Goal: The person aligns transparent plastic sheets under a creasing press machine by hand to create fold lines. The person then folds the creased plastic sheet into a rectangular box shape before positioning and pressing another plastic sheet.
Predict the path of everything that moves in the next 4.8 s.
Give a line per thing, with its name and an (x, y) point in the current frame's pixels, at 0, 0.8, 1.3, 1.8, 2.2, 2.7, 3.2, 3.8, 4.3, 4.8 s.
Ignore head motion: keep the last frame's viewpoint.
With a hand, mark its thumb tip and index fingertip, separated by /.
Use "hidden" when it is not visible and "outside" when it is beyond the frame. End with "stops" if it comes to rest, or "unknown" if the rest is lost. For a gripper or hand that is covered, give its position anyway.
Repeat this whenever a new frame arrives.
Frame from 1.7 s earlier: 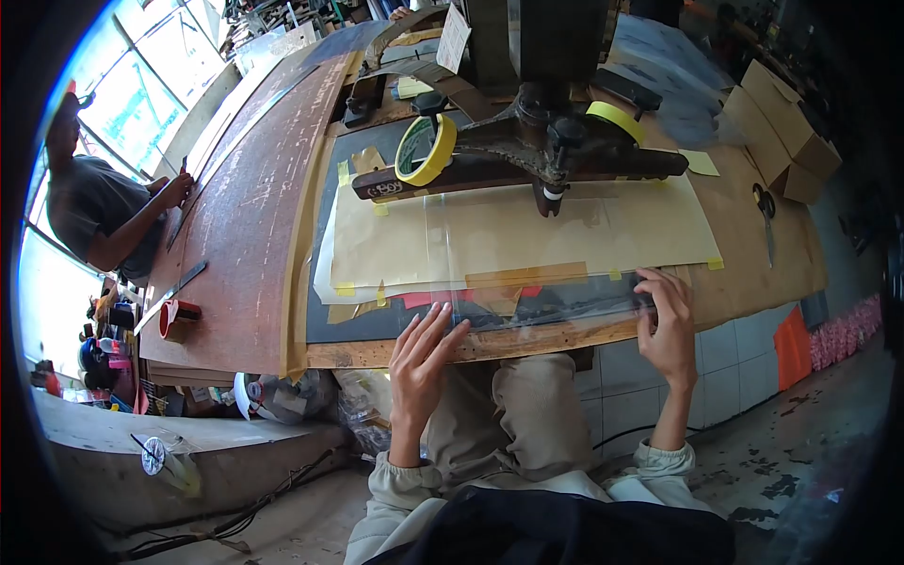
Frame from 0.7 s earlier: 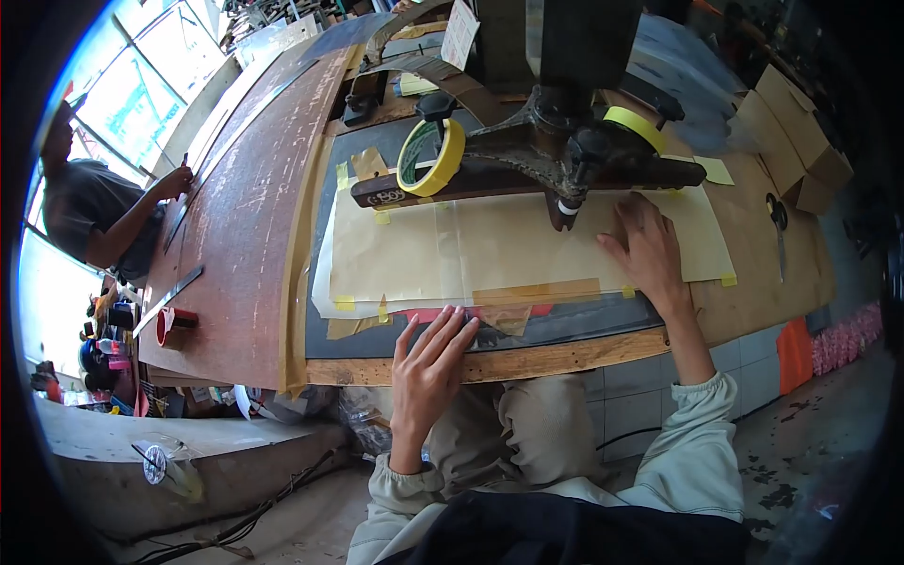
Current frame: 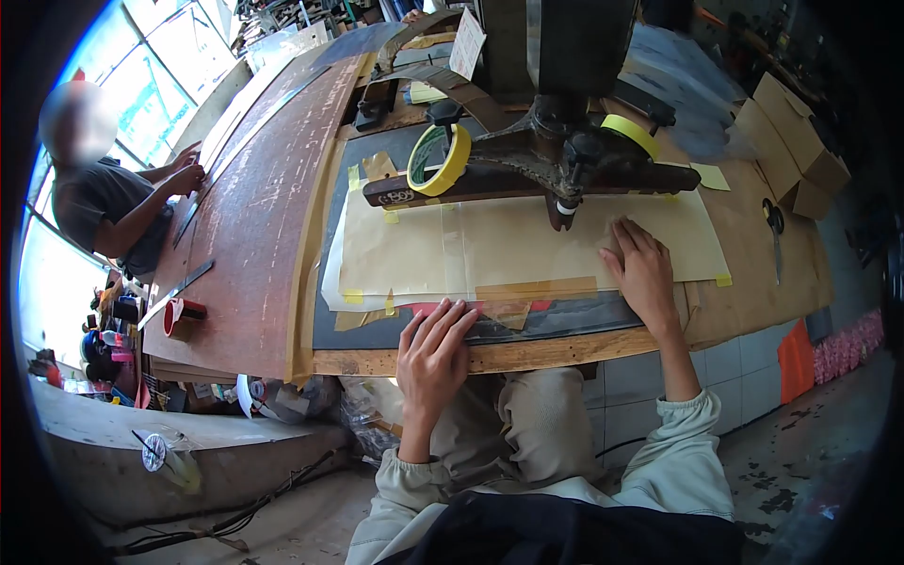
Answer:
transparent plastic sheet: (542, 257) (542, 296) (545, 297) (548, 300) (547, 302) (549, 323) (553, 330) (549, 308) (545, 313) (548, 302)
left hand: (458, 339)/(472, 308) (476, 279)/(468, 252) (456, 257)/(449, 236) (459, 251)/(454, 232) (464, 253)/(465, 211) (475, 286)/(476, 266) (479, 304)/(496, 280) (469, 267)/(491, 238) (489, 318)/(495, 272) (482, 276)/(515, 232)
right hand: (603, 252)/(619, 224) (609, 272)/(623, 241) (627, 260)/(629, 247) (629, 245)/(626, 216) (627, 252)/(621, 211) (631, 265)/(630, 264) (625, 274)/(622, 269) (622, 261)/(607, 246) (630, 277)/(612, 252) (627, 260)/(612, 233)

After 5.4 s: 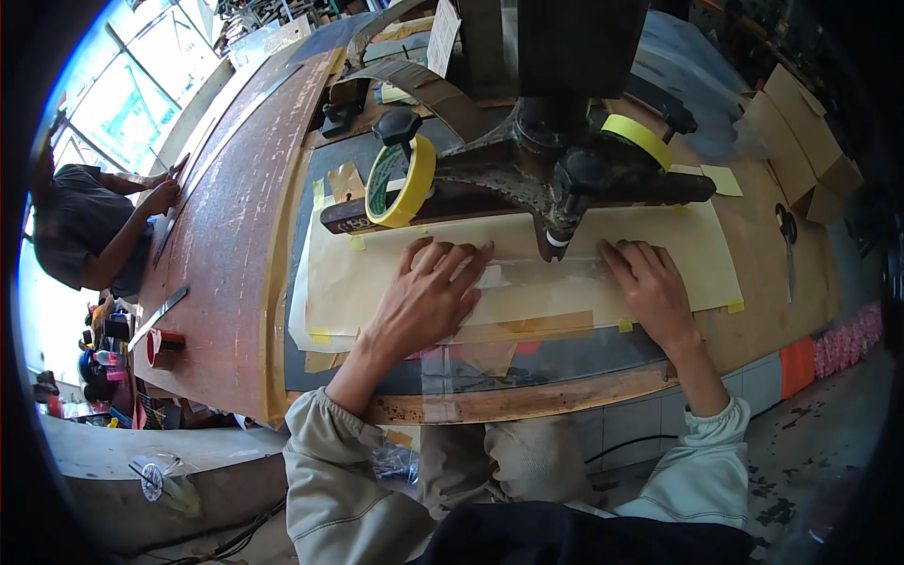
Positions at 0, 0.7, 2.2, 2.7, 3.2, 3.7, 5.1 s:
transparent plastic sheet: (537, 333) (540, 341) (534, 289) (540, 288) (545, 296) (545, 298) (540, 284)
left hand: (470, 300)/(487, 246) (500, 353)/(500, 276) (502, 296)/(464, 235) (508, 294)/(470, 236) (460, 274)/(424, 253) (456, 284)/(426, 246) (463, 282)/(437, 232)
right hand: (619, 274)/(608, 246) (613, 312)/(612, 274) (600, 272)/(617, 226) (605, 270)/(624, 227) (622, 269)/(637, 229) (627, 270)/(638, 228) (607, 268)/(629, 221)

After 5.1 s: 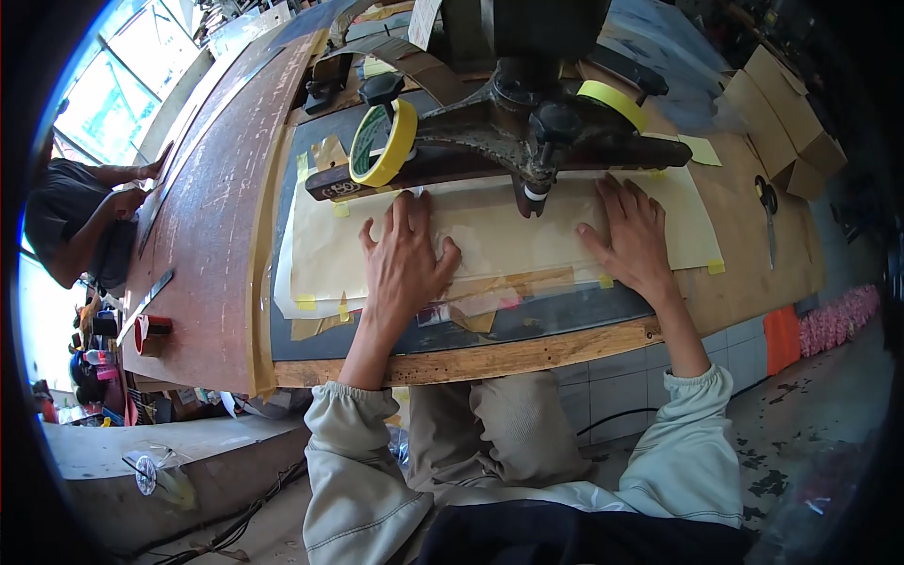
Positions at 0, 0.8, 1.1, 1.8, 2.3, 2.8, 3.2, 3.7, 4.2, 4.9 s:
transparent plastic sheet: (520, 243) (513, 244) (508, 247) (509, 251) (504, 243) (504, 246) (509, 241) (511, 261) (522, 274) (519, 282)
left hand: (444, 242)/(419, 195) (445, 247)/(411, 214) (445, 244)/(413, 214) (447, 249)/(411, 220) (445, 246)/(407, 217) (447, 247)/(409, 216) (445, 249)/(408, 215) (447, 329)/(419, 288) (434, 357)/(431, 330) (427, 370)/(421, 333)
right hand: (586, 227)/(606, 182) (585, 231)/(602, 194) (586, 231)/(604, 197) (582, 232)/(602, 198) (582, 229)/(599, 195) (583, 230)/(600, 196) (583, 229)/(602, 193) (589, 283)/(607, 250) (621, 335)/(613, 304) (620, 338)/(613, 307)

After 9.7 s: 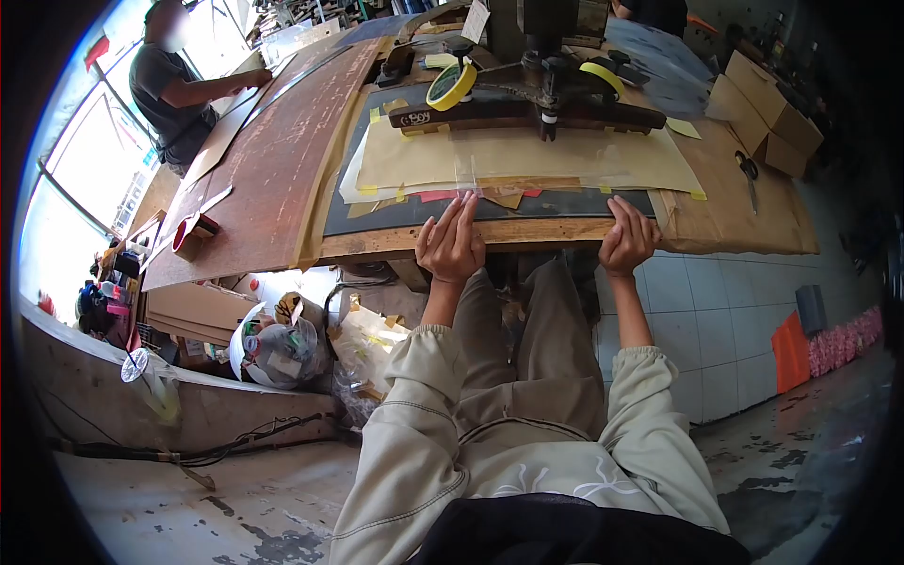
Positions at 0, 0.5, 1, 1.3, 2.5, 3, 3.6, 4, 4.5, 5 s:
left hand: (466, 230)/(472, 196) (463, 229)/(469, 197) (464, 233)/(471, 204) (462, 235)/(472, 203) (466, 180)/(471, 159) (475, 176)/(458, 150) (466, 157)/(472, 128) (466, 157)/(472, 129) (465, 159)/(467, 130) (465, 161)/(466, 136)
right hand: (619, 221)/(612, 200) (620, 220)/(613, 199) (610, 222)/(612, 202) (600, 235)/(603, 205) (622, 172)/(607, 152) (605, 148)/(605, 132) (599, 148)/(594, 132) (600, 150)/(597, 132) stops

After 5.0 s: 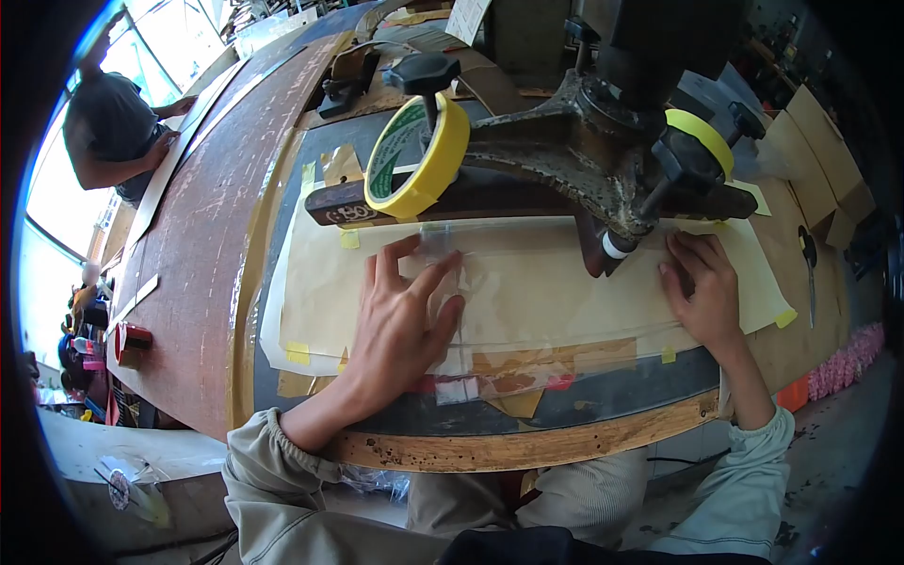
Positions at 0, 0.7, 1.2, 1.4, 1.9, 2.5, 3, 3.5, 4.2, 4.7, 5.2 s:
transparent plastic sheet: (562, 305) (557, 304) (558, 305) (556, 306) (570, 321) (553, 353) (548, 369) (555, 394) (564, 430) (556, 428) (585, 439)
left hand: (448, 304)/(450, 252) (442, 294)/(451, 267) (442, 300)/(454, 270) (436, 297)/(450, 269) (454, 327)/(465, 300) (392, 373)/(405, 354) (427, 329)/(412, 290) (283, 307)/(309, 286) (312, 400)/(322, 328) (335, 404)/(342, 342) (338, 369)/(340, 309)
right hand: (668, 269)/(674, 240) (670, 268)/(674, 239) (669, 267)/(674, 240) (669, 268)/(673, 239) (669, 266)/(675, 238) (677, 304)/(686, 300) (673, 303)/(676, 294) (813, 344)/(777, 355) (811, 362)/(780, 363) (818, 387)/(788, 383) (814, 413)/(781, 406)

